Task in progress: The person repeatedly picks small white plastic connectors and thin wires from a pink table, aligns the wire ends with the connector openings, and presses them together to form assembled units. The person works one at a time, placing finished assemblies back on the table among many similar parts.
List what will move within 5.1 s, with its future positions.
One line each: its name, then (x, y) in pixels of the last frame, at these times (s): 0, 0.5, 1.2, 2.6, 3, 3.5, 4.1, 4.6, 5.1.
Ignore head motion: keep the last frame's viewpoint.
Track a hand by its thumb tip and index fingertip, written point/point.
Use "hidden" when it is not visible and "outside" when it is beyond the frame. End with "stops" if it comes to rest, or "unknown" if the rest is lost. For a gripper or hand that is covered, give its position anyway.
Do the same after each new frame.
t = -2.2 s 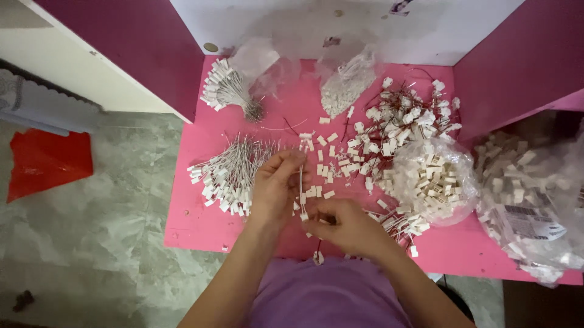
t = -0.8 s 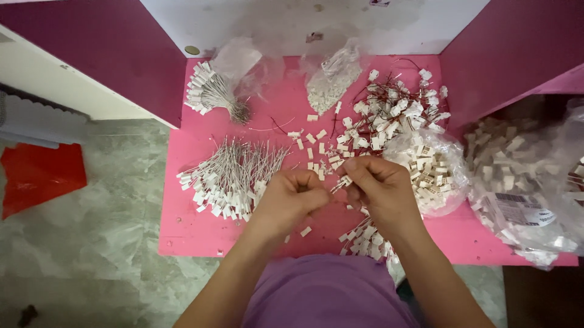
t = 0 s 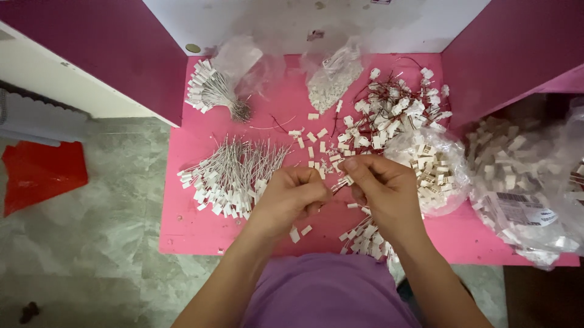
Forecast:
white two-wire lead with plug: (318, 202) (315, 203) (313, 199) (372, 161) (382, 163) (382, 167) (366, 191) hidden hidden
red wire with white connectors: (348, 185) (344, 184) (345, 185) (391, 156) (401, 158) (401, 157) (390, 197) hidden hidden
bundle of assembled red and white leads: (368, 239) (368, 239) (368, 239) (368, 239) (368, 239) (368, 239) (368, 239) (428, 236) (454, 243)
left hand: (324, 193)/(313, 202) (326, 191)/(323, 198) (335, 183)/(335, 191) (392, 157)/(397, 144) (409, 160)/(408, 149) (402, 163)/(404, 153) (373, 197)/(371, 195) (396, 225)/(394, 197) (413, 229)/(412, 220)
right hand: (352, 163)/(344, 169) (342, 169)/(338, 165) (348, 171)/(341, 173) (400, 160)/(397, 155) (419, 149)/(416, 149) (414, 150)/(408, 153) (418, 187)/(413, 187) (416, 227)/(407, 227) (410, 215)/(395, 213)

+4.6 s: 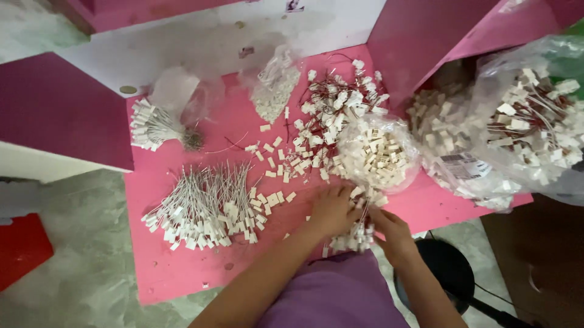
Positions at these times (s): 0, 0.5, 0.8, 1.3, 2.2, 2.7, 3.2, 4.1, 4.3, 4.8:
bundle of assembled red and white leads: (360, 221) (370, 224) (384, 209) outside hidden hidden hidden hidden hidden hidden
small clear bag of cream connector housings: (380, 151) (380, 151) (380, 151) (380, 151) (380, 135) (370, 142) (369, 145) (371, 153) stops
clump of red wires with white plugs: (330, 105) (330, 105) (330, 105) (330, 105) (330, 105) (323, 92) (286, 96) (244, 135) stops
left hand: (358, 211)/(350, 185) (371, 212)/(370, 203) (366, 210)/(362, 176) (350, 190)/(346, 162) (309, 164)/(291, 151) (346, 105)/(320, 72) (284, 94)/(272, 76) (250, 166)/(242, 150) (267, 179)/(265, 162) (271, 177)/(273, 161)
right hand: (376, 209)/(372, 210) (368, 199)/(355, 200) (377, 192)/(367, 187) (556, 100)/(566, 96) (349, 147)/(362, 104) (352, 156)/(359, 114) (364, 156)/(364, 125) (292, 172)/(280, 158) (297, 172)/(284, 159) (290, 180)/(285, 154)

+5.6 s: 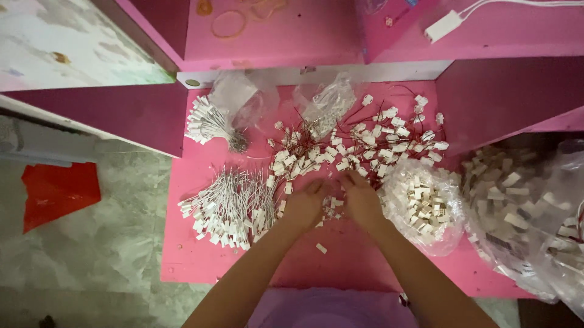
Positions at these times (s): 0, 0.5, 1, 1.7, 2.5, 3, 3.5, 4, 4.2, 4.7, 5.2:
red wire with white plug: hidden hidden hidden (317, 189) (318, 216) (321, 230) (315, 248) (311, 240) stops
small cream connector housing: hidden hidden hidden hidden hidden hidden (370, 223) (369, 221) (367, 218) (345, 218) (342, 220)
left hand: (316, 202)/(326, 184) (296, 195)/(301, 187) (306, 177)/(299, 162) (316, 181)/(317, 178) (321, 196)/(331, 197) (334, 219)/(341, 217) (335, 234)/(332, 240) (330, 230)/(331, 233) (326, 226)/(331, 228) (317, 227)/(318, 232) (319, 228)/(318, 234)
right hand: (343, 196)/(340, 178) (331, 213)/(329, 199) (336, 210)/(337, 200) (329, 210)/(327, 208) (336, 227)/(328, 217) (357, 211)/(350, 211) (347, 221)/(341, 216) (347, 213)/(340, 212) (348, 210)/(340, 211) (353, 224)/(341, 206) (356, 223)/(343, 211)

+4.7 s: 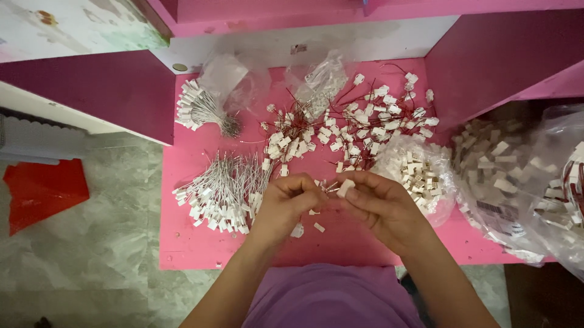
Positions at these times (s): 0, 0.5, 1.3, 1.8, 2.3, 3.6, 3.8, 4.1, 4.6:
red wire with white plug: (310, 211) (311, 212) (311, 216) (310, 219) (310, 219) (330, 191) (352, 209) (354, 209) (341, 209)
small cream connector housing: (346, 189) (343, 190) (345, 191) (344, 193) (344, 191) (351, 187) (368, 199) (371, 200) (360, 195)
left hand: (318, 198)/(319, 202) (321, 198)/(320, 204) (321, 202)/(318, 209) (323, 203)/(320, 211) (324, 203)/(321, 213) (312, 177)/(312, 174) (308, 182)/(305, 180) (320, 180)/(320, 179) (352, 190)/(351, 179)
right hand: (354, 194)/(341, 177) (357, 192)/(343, 181) (360, 187)/(346, 184) (357, 186)/(344, 185) (357, 183)/(342, 185) (356, 183)/(348, 186) (371, 188)/(367, 197) (374, 192)/(369, 199) (364, 185)/(358, 188)

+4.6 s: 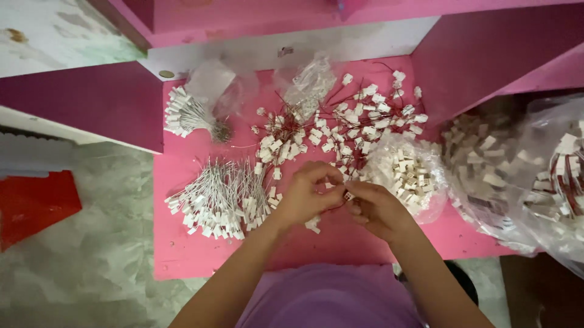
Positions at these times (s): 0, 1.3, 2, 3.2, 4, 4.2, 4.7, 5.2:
red wire with white plug: (330, 210) (322, 199) (334, 210) (323, 251) (333, 263) (341, 227) (334, 223) (328, 215)
small cream connector housing: (349, 196) (341, 188) (347, 197) (319, 237) (326, 249) (340, 210) (339, 203) (337, 196)
white two-wire lead with plug: hidden hidden hidden (286, 205) (294, 205) (294, 231) (298, 241) (294, 242)
left hand: (339, 192)/(338, 180) (334, 197)/(337, 180) (254, 211)/(251, 213) (263, 187)/(268, 184) (277, 176)/(284, 173) (298, 195)/(305, 194) (315, 212)/(324, 216) (314, 220)/(316, 231)
right hand: (352, 185)/(346, 189) (354, 181)/(351, 184) (351, 186)/(344, 188) (305, 228)/(298, 227) (311, 239)/(307, 242) (331, 196)/(321, 193) (332, 187)/(328, 190) (342, 179)/(333, 182)

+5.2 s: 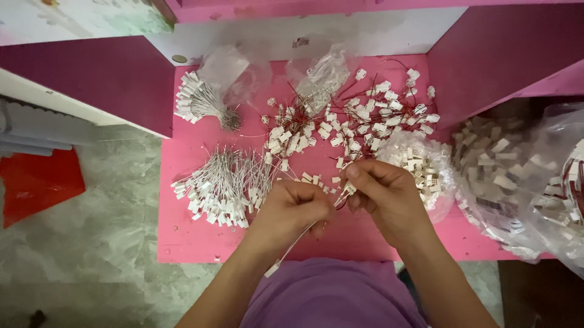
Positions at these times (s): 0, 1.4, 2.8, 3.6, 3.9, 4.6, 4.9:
red wire with white plug: (339, 206) (335, 202) (366, 214) (348, 205) (350, 205) (339, 197) (334, 215)
small cream connector housing: (350, 188) (335, 193) (376, 209) (360, 195) (360, 196) (355, 192) (349, 213)
white two-wire lead with plug: (306, 231) (296, 231) (358, 230) (330, 215) (331, 218) (328, 201) (327, 218)
left hand: (327, 209)/(329, 221) (326, 192)/(329, 203) (321, 176)/(317, 171) (358, 184)/(359, 176) (354, 189)/(360, 177) (353, 201)/(355, 187) (346, 219)/(347, 210)
right hand: (357, 171)/(346, 174) (338, 182)/(335, 180) (380, 197)/(375, 206) (368, 183)/(360, 187) (367, 184)/(360, 188) (365, 183)/(365, 189) (356, 204)/(356, 209)

